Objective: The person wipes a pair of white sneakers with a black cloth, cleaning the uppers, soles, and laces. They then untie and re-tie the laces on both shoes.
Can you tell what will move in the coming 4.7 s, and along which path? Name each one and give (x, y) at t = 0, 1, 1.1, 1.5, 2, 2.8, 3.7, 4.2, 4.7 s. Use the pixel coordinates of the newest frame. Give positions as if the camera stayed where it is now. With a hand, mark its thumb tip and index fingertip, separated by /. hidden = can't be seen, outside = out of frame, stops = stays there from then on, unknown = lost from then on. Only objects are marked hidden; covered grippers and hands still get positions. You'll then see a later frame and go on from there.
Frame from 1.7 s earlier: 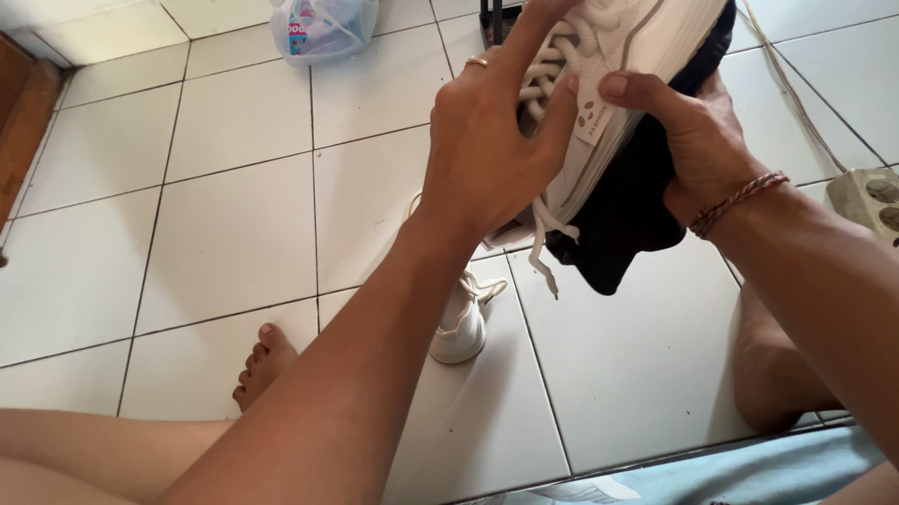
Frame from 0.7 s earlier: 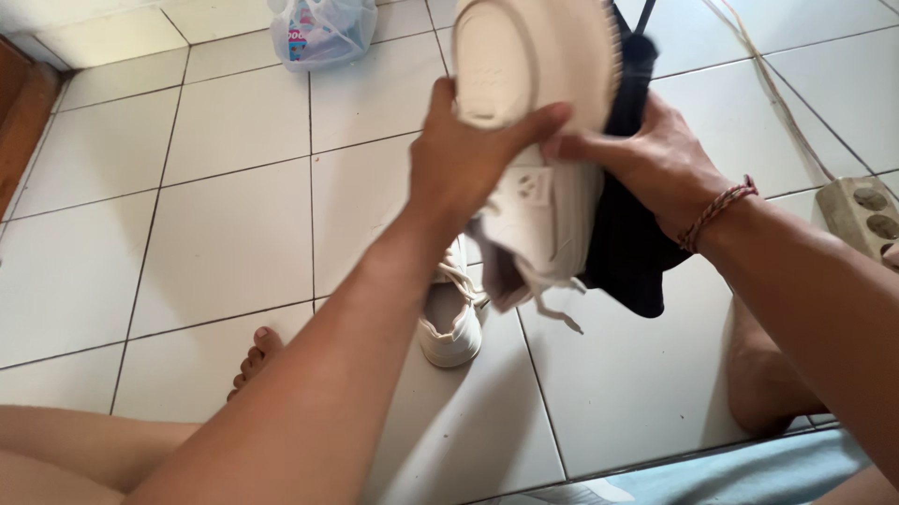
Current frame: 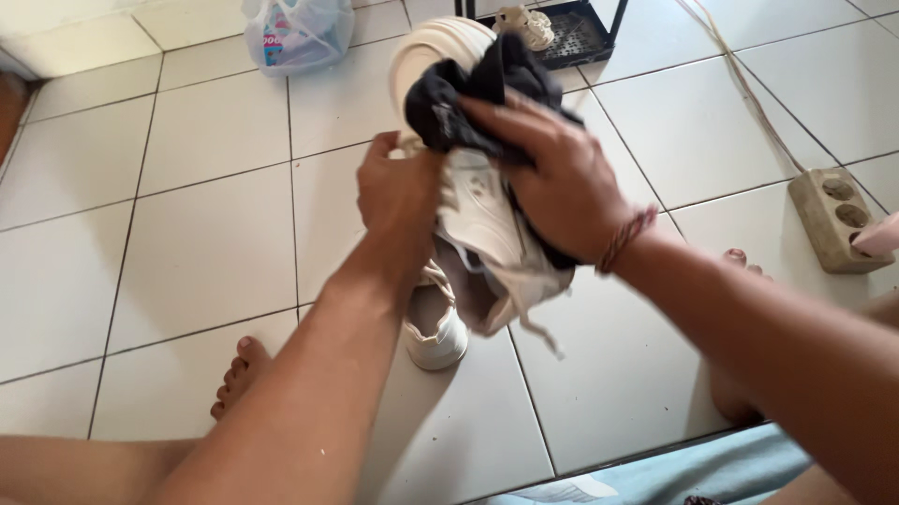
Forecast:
white sneaker: (478, 196) (525, 200) (546, 186) (533, 198) (505, 206) (545, 253) (489, 260) (468, 204) (388, 148)
black cloth: (492, 112) (617, 192) (640, 178) (636, 189) (594, 205) (618, 216) (547, 231) (539, 225) (460, 185)
left hand: (457, 133)/(413, 135) (525, 121)/(502, 146) (492, 92)/(491, 124) (479, 153)/(537, 210) (457, 157)/(483, 192) (525, 189)/(512, 208) (472, 160)/(475, 192) (428, 159)/(460, 193) (406, 144)/(484, 129)
right hand: (501, 152)/(470, 98) (571, 120)/(579, 116) (593, 105)/(593, 87) (631, 73)/(578, 78) (554, 78)/(552, 84) (600, 129)/(612, 111) (517, 170)/(531, 156) (502, 193)/(515, 148) (506, 121)/(518, 76)

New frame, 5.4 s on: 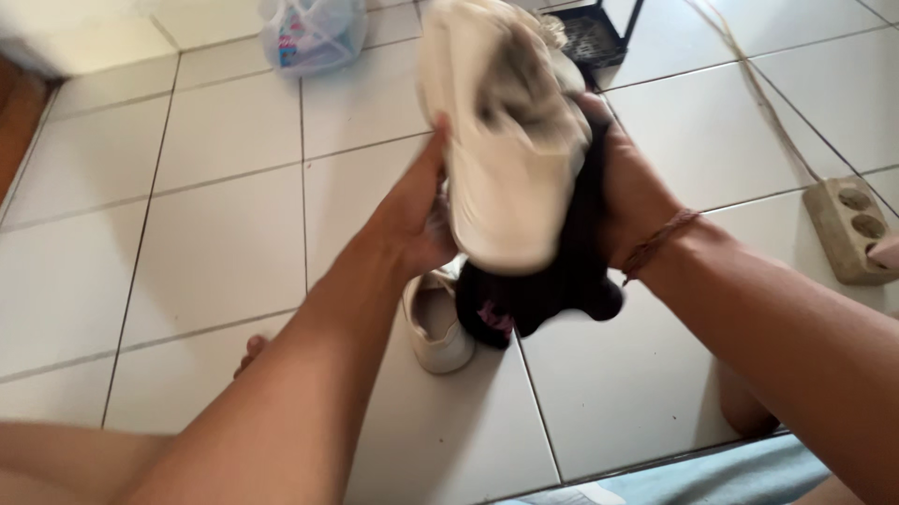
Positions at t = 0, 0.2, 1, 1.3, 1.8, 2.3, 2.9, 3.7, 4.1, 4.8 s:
white sneaker: (503, 140) (491, 169) (516, 226) (521, 268) (507, 283) (510, 289) (510, 291) (514, 307) (528, 314) (514, 311)
black cloth: (562, 260) (566, 225) (616, 237) stops
left hand: (436, 115)/(492, 136) (451, 90)/(516, 118) (509, 226)/(472, 198) (513, 279)/(481, 244) (500, 304)/(471, 269) (508, 284)/(490, 259) (493, 258)/(492, 264) (499, 263)/(495, 267) (536, 283)/(513, 266) (504, 344)/(486, 321)
right hand: (582, 95)/(529, 112) (547, 140)/(545, 122) (597, 192)/(627, 175) (532, 297)/(541, 261) (526, 310)/(530, 262) (543, 311)/(552, 310) (526, 276)/(530, 275) (524, 254)/(523, 274) (524, 257)/(528, 274) (531, 301)/(540, 309)

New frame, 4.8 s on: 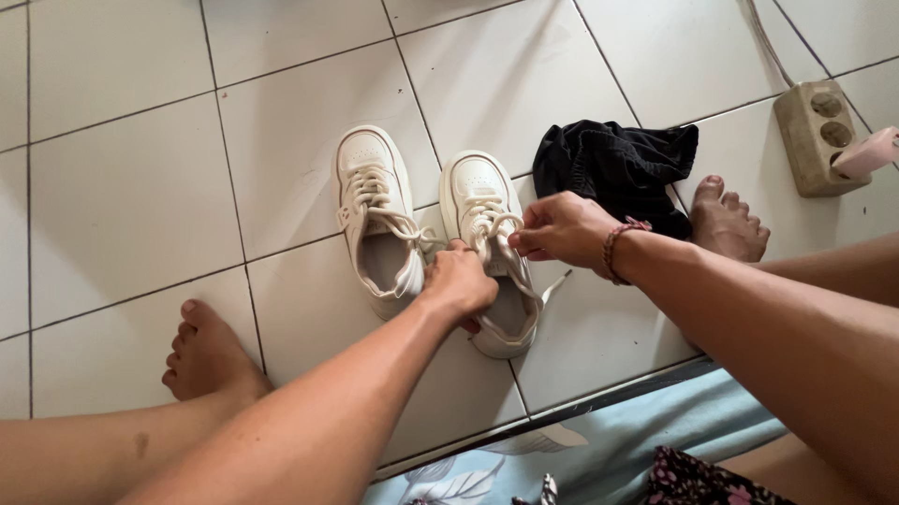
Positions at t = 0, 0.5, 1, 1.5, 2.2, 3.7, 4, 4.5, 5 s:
white sneaker: (489, 250) (488, 255) (489, 254) (494, 257) (496, 263) (500, 258) (500, 259) (489, 245) (507, 208)
left hand: (479, 285)/(458, 260) (471, 287)/(462, 285) (466, 297)/(465, 292) (472, 297)/(471, 304) (487, 290)/(477, 294) (492, 224)/(486, 235) (462, 201)/(476, 221) (477, 222)/(478, 219) (437, 154)/(440, 160)
right hand: (508, 240)/(517, 248) (528, 210)/(522, 206) (542, 148)/(554, 120) (520, 230)/(528, 234) (503, 236)/(474, 238) (477, 180)/(494, 212) (489, 182)/(488, 193) (468, 257)/(486, 253) (499, 205)/(513, 216)

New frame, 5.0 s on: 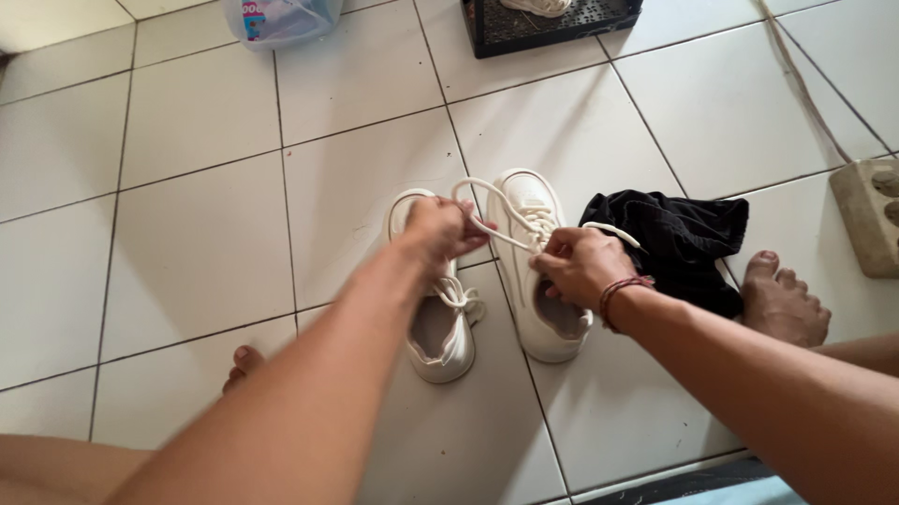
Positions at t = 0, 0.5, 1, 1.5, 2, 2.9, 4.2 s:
white sneaker: (538, 264) (537, 270) (535, 269) (543, 268) (543, 256) (539, 265) (619, 45)
left hand: (471, 211)/(474, 216) (477, 224)/(467, 221) (543, 300)/(515, 304) (533, 289)/(502, 260) (528, 296)/(509, 259) (523, 287)/(504, 260) (571, 23)/(571, 10)
right hand: (530, 261)/(544, 271) (569, 244)/(577, 253) (552, 292)/(574, 293) (557, 291)/(582, 276) (577, 280)/(558, 256) (568, 283)/(568, 288) outside

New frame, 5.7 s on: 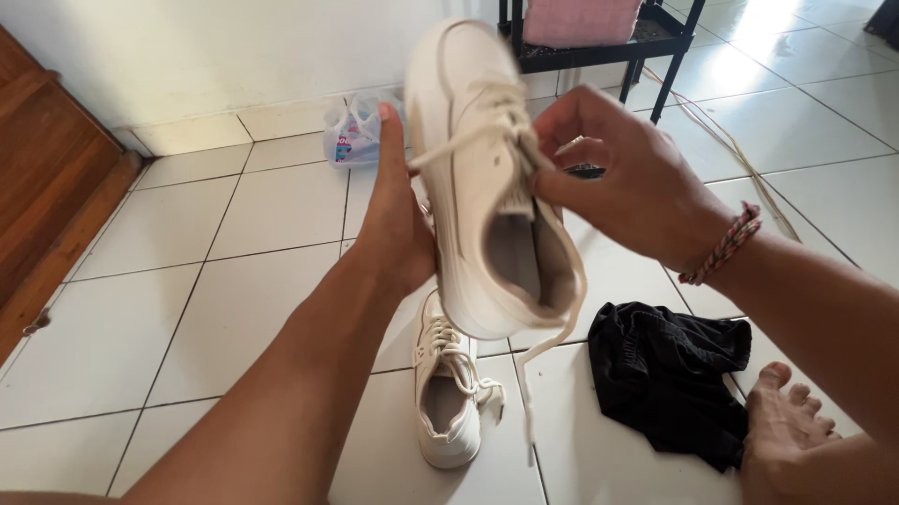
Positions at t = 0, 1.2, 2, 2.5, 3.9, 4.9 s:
white sneaker: (489, 189) (499, 213) (478, 242) (466, 262) (440, 270) (521, 242)
white sneaker: (447, 379) (447, 379) (447, 379) (447, 379) (512, 342) hidden
left hand: (380, 118)/(461, 145) (407, 135)/(500, 160) (442, 201)/(492, 222) (432, 216)/(488, 231) (415, 233)/(452, 250) (518, 205)/(547, 239)
right hand: (530, 188)/(540, 153) (550, 133)/(534, 165) (558, 146)/(580, 170) (548, 163)/(539, 188) (512, 301)/(525, 283) (557, 273)/(573, 279)

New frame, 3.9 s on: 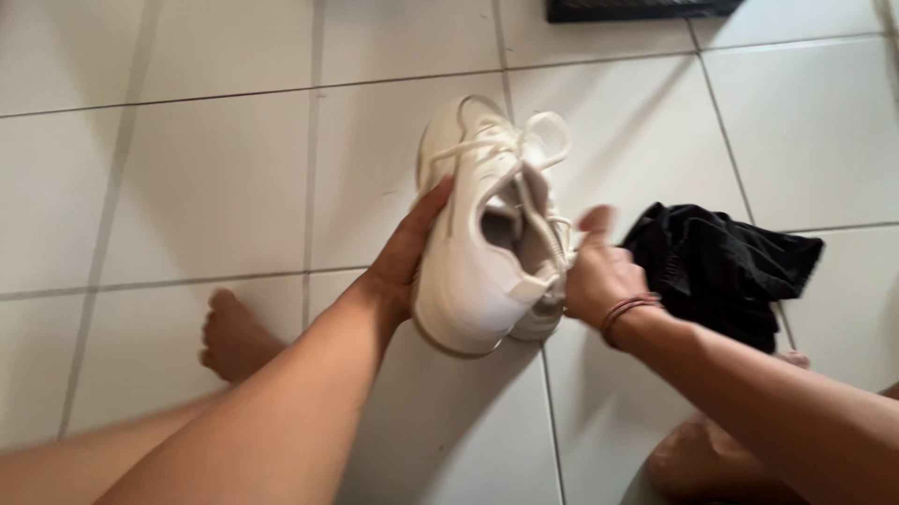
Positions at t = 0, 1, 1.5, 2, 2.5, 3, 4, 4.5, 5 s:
white sneaker: (480, 224) (578, 165) (601, 147) (606, 166) (576, 154) (589, 166) (512, 91) (432, 68) (413, 108)
white sneaker: (548, 274) hidden hidden hidden outside stops
left hand: (448, 178)/(494, 192) (582, 113)/(612, 159) (593, 95)/(619, 149) (625, 115)/(620, 131) (640, 135)/(623, 158) (596, 144)/(647, 118) (489, 62)/(546, 40) (424, 41)/(457, 5) (420, 96)/(454, 50)
right hand: (566, 258)/(582, 230) (615, 201)/(631, 207) (621, 206)/(628, 208) (648, 237)/(645, 242) (582, 189)/(626, 160) (605, 190)/(683, 201) (500, 96)/(572, 108) (458, 59)/(497, 43) (434, 92)/(475, 76)

